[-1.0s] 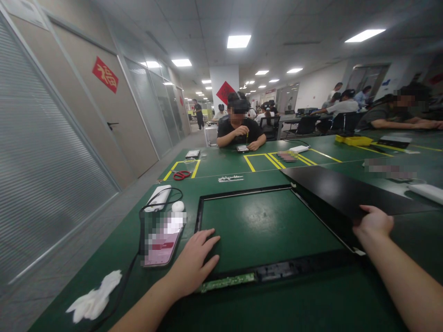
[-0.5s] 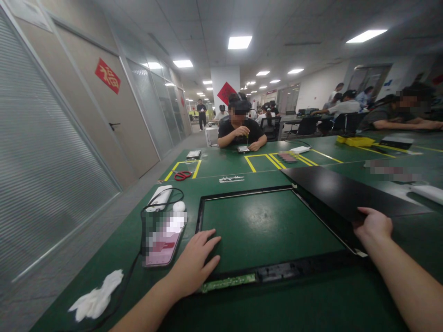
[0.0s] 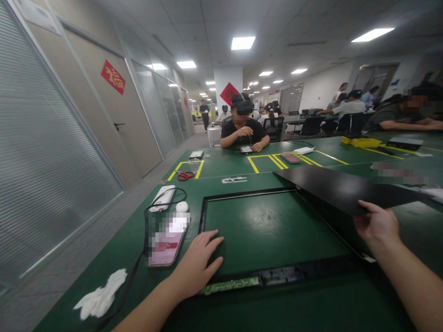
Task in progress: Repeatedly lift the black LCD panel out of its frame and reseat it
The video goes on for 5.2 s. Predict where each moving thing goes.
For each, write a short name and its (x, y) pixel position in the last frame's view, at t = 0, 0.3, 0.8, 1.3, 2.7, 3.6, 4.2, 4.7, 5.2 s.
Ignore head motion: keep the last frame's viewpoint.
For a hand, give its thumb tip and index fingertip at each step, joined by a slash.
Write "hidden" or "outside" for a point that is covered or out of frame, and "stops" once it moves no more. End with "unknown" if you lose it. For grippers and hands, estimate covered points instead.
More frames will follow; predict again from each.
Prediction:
black LCD panel: (336, 189) (314, 188) (285, 198) (271, 209) (264, 221) stops
left hand: (219, 258)/(226, 241) (215, 249)/(221, 230) (207, 229)/(208, 220) (204, 230)/(206, 217) (208, 250)/(211, 221) (208, 253)/(211, 223) (214, 244)/(211, 223) stops
right hand: (353, 203)/(377, 207) (356, 204)/(363, 199) (354, 205)/(353, 201) (340, 208)/(323, 195) (333, 208)/(326, 204) (326, 211)/(322, 210) (324, 213)/(320, 212) stops

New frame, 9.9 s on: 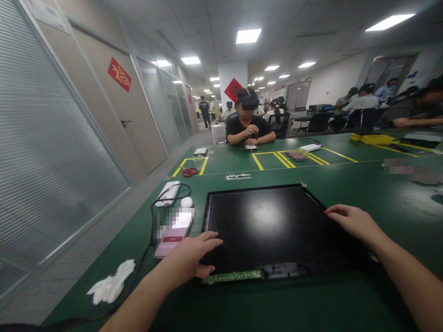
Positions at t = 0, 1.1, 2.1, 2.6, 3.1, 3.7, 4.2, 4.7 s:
left hand: (205, 269)/(223, 245) (210, 238)/(210, 222) (204, 229)/(203, 217) (205, 227)/(195, 223) (209, 224)/(199, 217) (211, 228)/(214, 214) (215, 229)/(215, 214) unknown

